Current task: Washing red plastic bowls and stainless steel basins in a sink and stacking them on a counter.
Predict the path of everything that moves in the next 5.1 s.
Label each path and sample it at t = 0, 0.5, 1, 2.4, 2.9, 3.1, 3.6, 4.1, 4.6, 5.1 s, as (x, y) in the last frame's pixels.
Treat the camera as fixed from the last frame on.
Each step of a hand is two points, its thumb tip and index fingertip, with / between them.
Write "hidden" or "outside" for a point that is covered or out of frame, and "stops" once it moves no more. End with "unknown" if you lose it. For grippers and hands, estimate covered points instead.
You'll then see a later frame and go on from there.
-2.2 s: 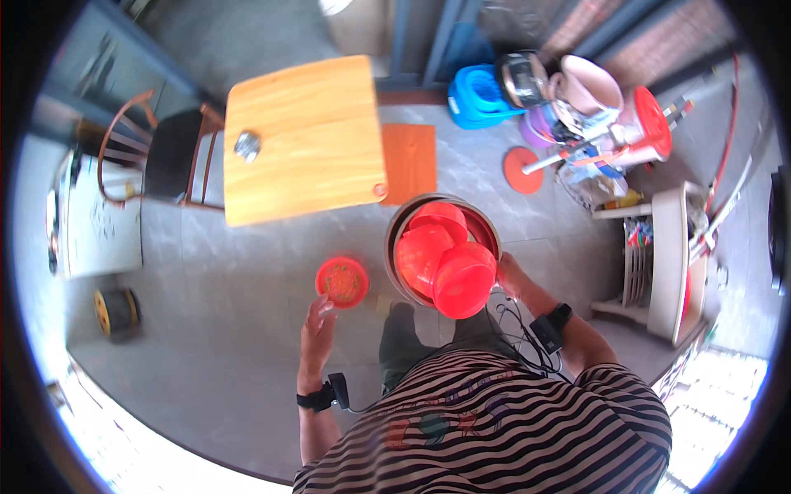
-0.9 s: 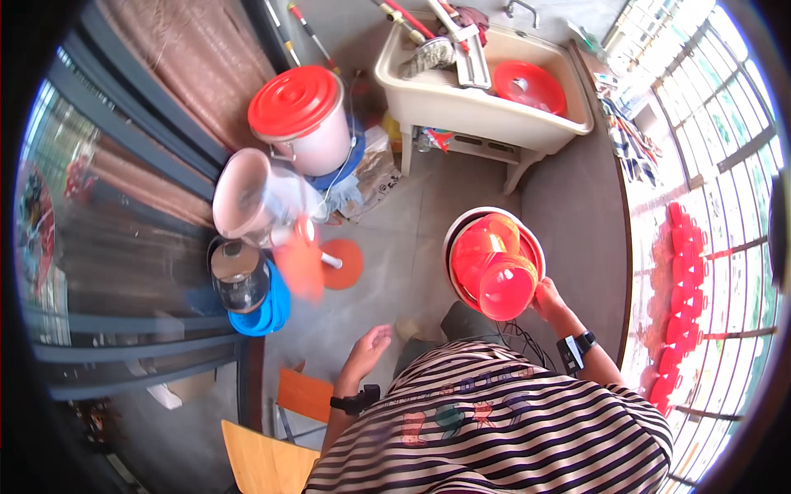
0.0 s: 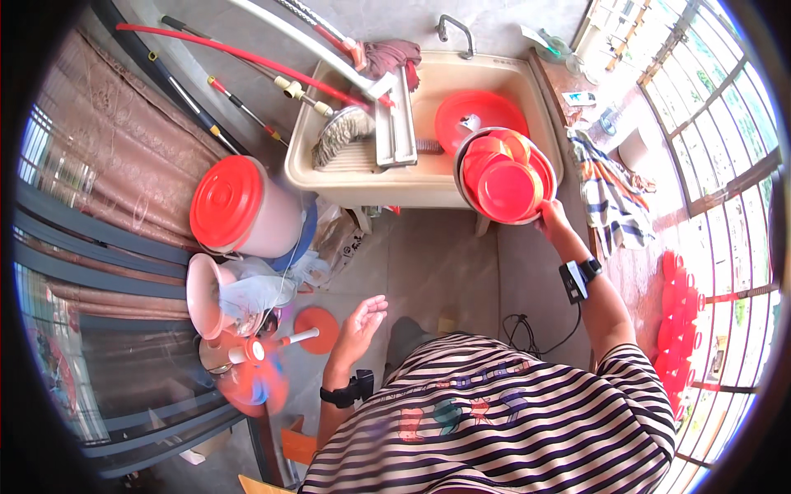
stainless steel basin: (506, 175) (514, 146) (506, 139) (497, 96) stops
red plastic bowl: hidden hidden hidden hidden hidden hidden (457, 124) (446, 132) (456, 137) (451, 107)
white dishcloth: hidden hidden hidden hidden hidden hidden (468, 158) (471, 123) (467, 110) (461, 93)
left hand: (380, 315)/(381, 298) (382, 186)/(387, 175) (433, 154)/(437, 147) (459, 151)/(461, 147) (468, 166)/(463, 167) (465, 159)/(463, 159) (444, 130)/(453, 110) (444, 129)/(436, 120) (451, 125)/(449, 135) (442, 117)/(446, 95)
right hand: (536, 202)/(532, 205) (534, 169)/(532, 174) (526, 156)/(530, 157) (513, 131)/(516, 116) (487, 156)/(480, 147) (499, 159)/(493, 146) (473, 170)/(470, 163) (478, 131)/(474, 129) (452, 147)/(451, 147) (497, 130)/(501, 123)

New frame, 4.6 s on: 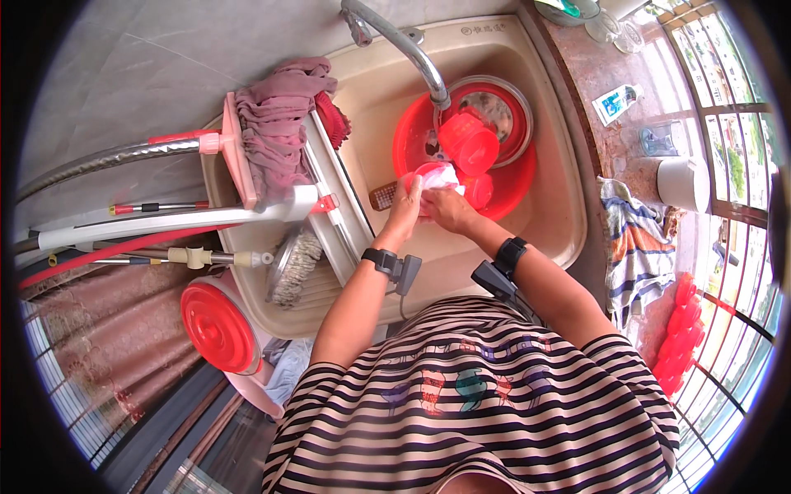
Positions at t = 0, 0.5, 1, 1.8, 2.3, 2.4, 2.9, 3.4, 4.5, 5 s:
red plastic bowl: (428, 185) (411, 165) (401, 184) (401, 210) (400, 179) (400, 174) (396, 167) (457, 129) (448, 141) (441, 153)
red plastic bowl: hidden hidden hidden hidden (500, 158) (504, 148) (458, 171) (462, 149) (449, 142) (445, 150)
white dishcloth: (440, 180) (427, 193) stops
left hand: (417, 176)/(415, 175) (401, 184)/(396, 150) (388, 202)/(379, 166) (384, 226)/(379, 190) (394, 194)/(380, 161) (398, 191)/(381, 156) (381, 164)/(371, 146) (398, 97)/(387, 81) (415, 133)/(412, 125) (423, 165)/(423, 150)
right hand: (427, 207)/(425, 202) (485, 159)/(488, 146) (504, 164)/(510, 150) (498, 199)/(488, 184) (512, 174)/(513, 142) (517, 162)/(519, 130) (472, 158)/(456, 148) (480, 146)/(471, 134) (469, 138)/(465, 139) (459, 144)/(469, 135)

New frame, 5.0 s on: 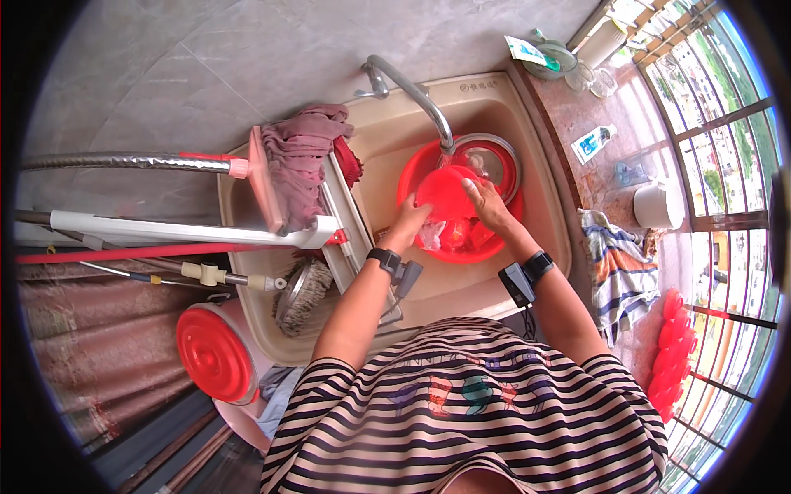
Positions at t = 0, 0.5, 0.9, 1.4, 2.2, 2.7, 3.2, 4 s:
red plastic bowl: (445, 195) (399, 198) (414, 191) (416, 218) (421, 228) (407, 218) (398, 228) (418, 239)
red plastic bowl: (449, 193) (438, 201) (458, 188) (454, 203) (423, 227) (410, 218) (401, 227) (419, 238)
red plastic bowl: hidden (485, 192) (485, 192) (485, 192) (474, 196) (476, 189) (434, 188) (443, 222)
left hand: (429, 205)/(428, 193) (395, 213)/(382, 193) (418, 206)/(399, 175) (411, 214)/(405, 207) (412, 241)/(406, 217) (399, 233)/(388, 201) (391, 246)/(380, 213) (398, 238)/(395, 218)
right hand: (462, 187)/(469, 180) (450, 213)/(442, 194) (473, 191)/(459, 175) (476, 217)/(467, 181) (494, 197)/(499, 172) (504, 182)/(501, 170) (448, 189)/(443, 183) (449, 214)/(447, 203)

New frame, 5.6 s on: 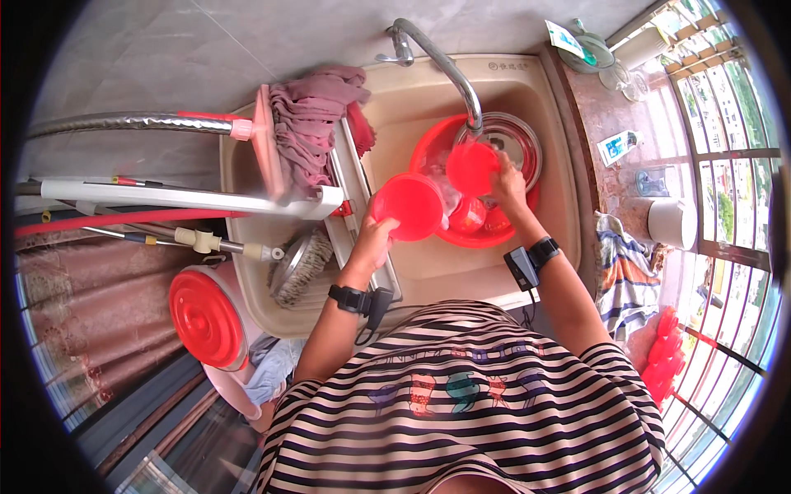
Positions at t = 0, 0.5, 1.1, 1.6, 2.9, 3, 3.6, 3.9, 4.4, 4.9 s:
red plastic bowl: (407, 207) (409, 209) (412, 210) (411, 211) (393, 207) (394, 207) (420, 215) (420, 218) (411, 214) (406, 211)
red plastic bowl: (473, 168) (452, 169) (457, 181) (436, 205) hidden hidden hidden hidden hidden hidden
red plastic bowl: hidden hidden (484, 173) (484, 173) (470, 160) (471, 160) (450, 212) hidden hidden hidden
right hand: (496, 173)/(496, 154) (468, 180)/(469, 151) (467, 193)/(478, 161) (450, 199)/(442, 181) (473, 177)/(483, 146) (474, 179)/(482, 146) (457, 198)/(445, 187) (473, 213)/(474, 200) (499, 223)/(488, 203) (489, 225)/(493, 198)

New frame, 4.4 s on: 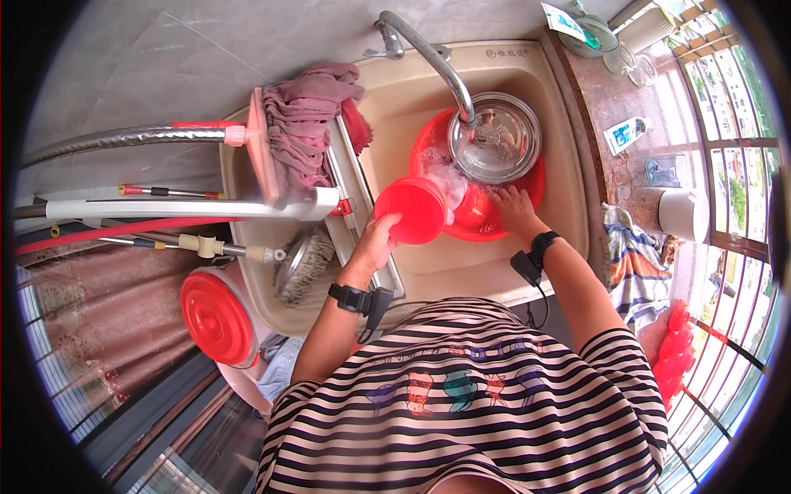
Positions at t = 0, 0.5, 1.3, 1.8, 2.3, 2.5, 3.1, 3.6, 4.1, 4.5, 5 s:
red plastic bowl: (409, 211) (404, 208) (396, 208) (398, 209) (412, 216) (409, 217) (405, 211) (398, 211) (396, 211) stops
red plastic bowl: (493, 215) (498, 214) (452, 166) (484, 143) (439, 212) hidden hidden hidden hidden hidden hidden
red plastic bowl: (471, 206) (471, 206) (471, 206) (471, 206) (469, 206) (468, 206) (466, 205) (466, 207) (478, 158) (457, 158) (463, 171)
left hand: (396, 213)/(402, 203) (392, 212)/(396, 200) (383, 214)/(387, 202) (384, 210)/(387, 197) (393, 208)/(394, 188) (392, 217)/(396, 200) (392, 213)/(391, 191) (385, 212)/(387, 195) stops
right hand: (504, 215)/(492, 195) (493, 218)/(496, 190) (474, 162)/(462, 161) (485, 162)/(491, 130) (451, 202)/(435, 196) (455, 199)/(439, 197) (471, 198)/(472, 196) (475, 202)/(468, 194) (478, 175)/(477, 170) (471, 183)/(469, 178) (485, 179)/(476, 176)

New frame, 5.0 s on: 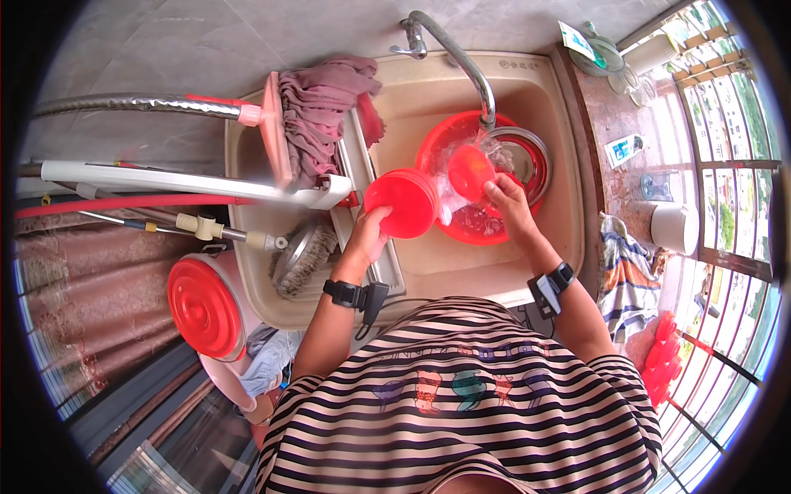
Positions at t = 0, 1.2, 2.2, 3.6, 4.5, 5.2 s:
red plastic bowl: (399, 204) (411, 197) (400, 197) (411, 192) (401, 195) (396, 194)
red plastic bowl: (472, 173) (438, 193) hidden hidden hidden hidden
red plastic bowl: hidden (503, 194) (478, 168) (448, 195) hidden hidden
red plastic bowl: hidden hidden hidden (493, 191) (489, 194) (460, 162)
left hand: (386, 207)/(391, 195) (403, 205)/(420, 199) (392, 210)/(394, 193) (399, 205)/(414, 202) (395, 206)/(408, 192) (386, 205)/(398, 191)
right hand: (492, 182)/(482, 179) (470, 218)/(466, 201) (480, 193)/(485, 194) (464, 232)/(453, 222) (489, 215)/(493, 211) (471, 184)/(472, 185)

